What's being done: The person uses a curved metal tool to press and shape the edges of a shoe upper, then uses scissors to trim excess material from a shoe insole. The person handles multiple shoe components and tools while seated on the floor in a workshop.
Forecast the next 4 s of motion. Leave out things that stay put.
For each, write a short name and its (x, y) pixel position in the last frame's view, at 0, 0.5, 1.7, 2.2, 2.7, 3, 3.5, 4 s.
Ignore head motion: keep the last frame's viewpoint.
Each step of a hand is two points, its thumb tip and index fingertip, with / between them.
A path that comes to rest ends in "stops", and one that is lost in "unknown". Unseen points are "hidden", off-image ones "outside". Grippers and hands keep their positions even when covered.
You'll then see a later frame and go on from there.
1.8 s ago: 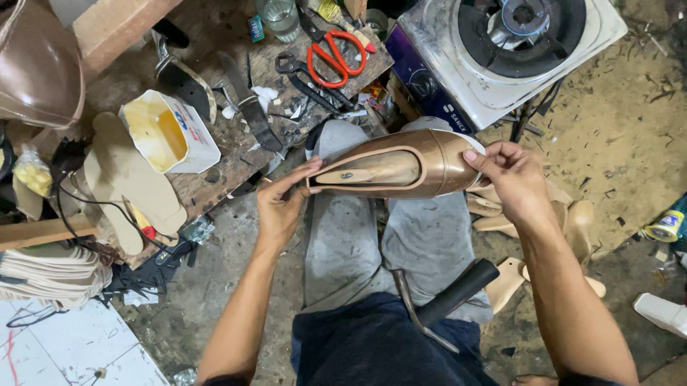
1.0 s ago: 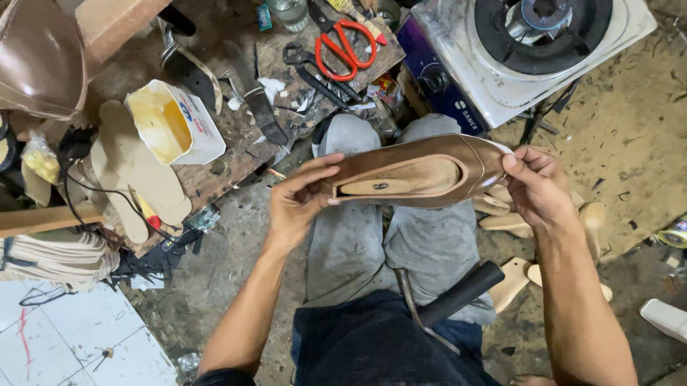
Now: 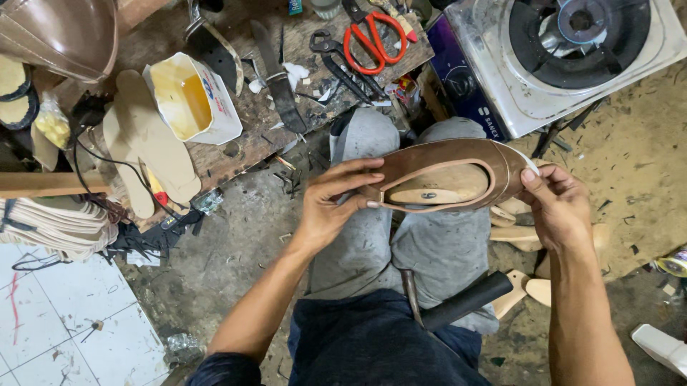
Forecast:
bronze shoe upper on wooden last: (449, 177) (449, 178) (434, 181) (424, 179) (400, 182) (329, 176) (292, 160) (362, 190)
black metal lasting pliers: (341, 63) (341, 63) (341, 63) (341, 63) (341, 63) (341, 63) (332, 56) (391, 48)
left hand: (374, 204)/(380, 175) (376, 205)/(384, 175) (344, 197)/(354, 173) (364, 200)/(354, 158) (456, 225)/(487, 189) (327, 175)/(303, 133) (276, 155)/(250, 123) (373, 197)/(355, 154)
right hand: (530, 173)/(531, 175) (529, 174)/(530, 174) (517, 180)/(522, 183) (516, 183)/(513, 181) (514, 197)/(494, 197) (376, 76)/(373, 79) (334, 73)/(347, 56) (409, 46)/(394, 26)

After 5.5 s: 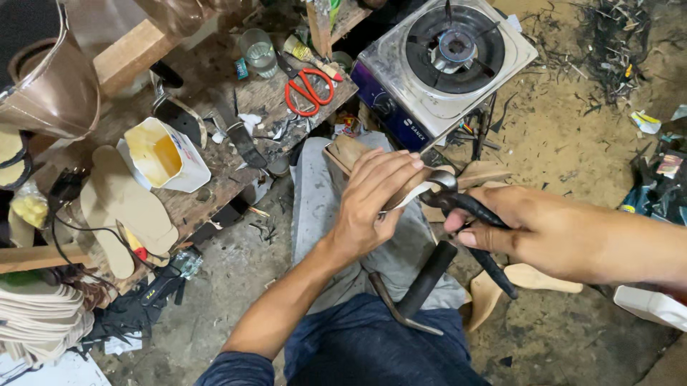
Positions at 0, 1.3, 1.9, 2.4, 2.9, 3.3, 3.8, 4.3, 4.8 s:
bronze shoe upper on wooden last: (384, 175) (363, 114) (371, 126) (358, 119) (360, 127) (351, 142) (361, 148) (360, 205) (361, 205)
black metal lasting pliers: (467, 220) (396, 150) (411, 150) (379, 140) (380, 153) (365, 171) (414, 203) (377, 155) (386, 151)
left hand: (404, 199)/(417, 164) (355, 126)/(368, 85) (368, 135)/(377, 98) (355, 129)/(361, 92) (351, 135)/(361, 98) (345, 150)/(357, 112) (354, 133)/(338, 80) (357, 172)/(338, 125) (365, 181)/(362, 149)
right hand: (468, 241)/(459, 236) (405, 169)/(402, 154) (402, 172)/(410, 152) (374, 159)/(388, 152) (377, 173)/(393, 163) (362, 183)/(375, 171) (404, 213)/(406, 213) (381, 171)/(392, 166) (397, 169)/(402, 165)

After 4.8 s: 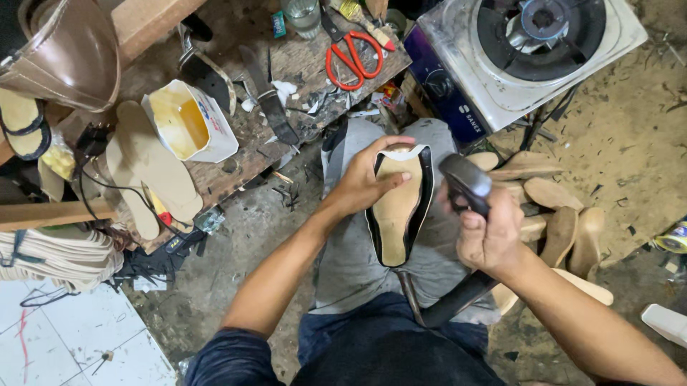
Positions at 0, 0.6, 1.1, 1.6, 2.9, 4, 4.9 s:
bronze shoe upper on wooden last: (399, 204) (399, 205) (390, 212) (410, 215) (387, 148) (410, 271) (414, 278)
black metal lasting pliers: (465, 191) (456, 194) (399, 315) (394, 299) (394, 299) hidden hidden
left hand: (409, 177)/(410, 141) (408, 180)/(411, 143) (398, 195)/(398, 162) (414, 206)/(413, 158) (366, 140)/(373, 119) (392, 285)/(382, 230) (371, 235)/(444, 229)
right hand: (460, 189)/(464, 182) (446, 190)/(451, 184) (421, 277)/(416, 276) (455, 222)/(450, 226) (480, 224)/(472, 188) (447, 240)/(449, 230) (450, 234)/(452, 229)

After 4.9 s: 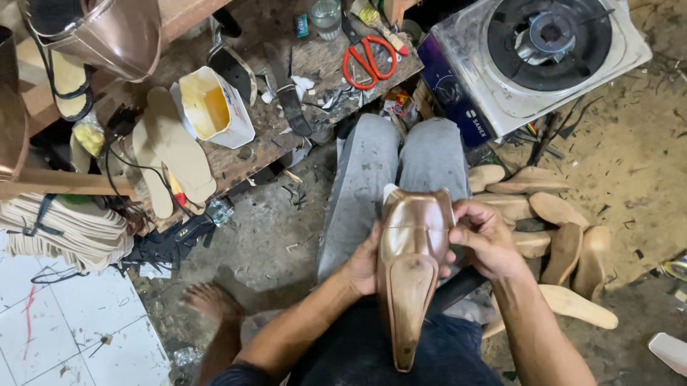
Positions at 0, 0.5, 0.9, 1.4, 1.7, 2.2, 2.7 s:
bronze shoe upper on wooden last: (412, 268) (404, 145) (399, 153) (395, 172) (404, 156) stops
black metal lasting pliers: hidden (386, 278) (460, 214) (463, 211) (454, 183) (452, 189) (451, 182)
left hand: (373, 220)/(444, 222) (442, 156)/(422, 102) (428, 151)/(429, 121) (423, 188)/(436, 157) (427, 163)/(432, 130) (414, 160)/(428, 130) (435, 159)/(440, 127)
right hand: (450, 229)/(452, 225) (371, 292)/(373, 273) (439, 216)/(452, 217) (449, 227)/(465, 218) (442, 186)/(455, 174) (441, 203)/(444, 192) (436, 185)/(454, 182)

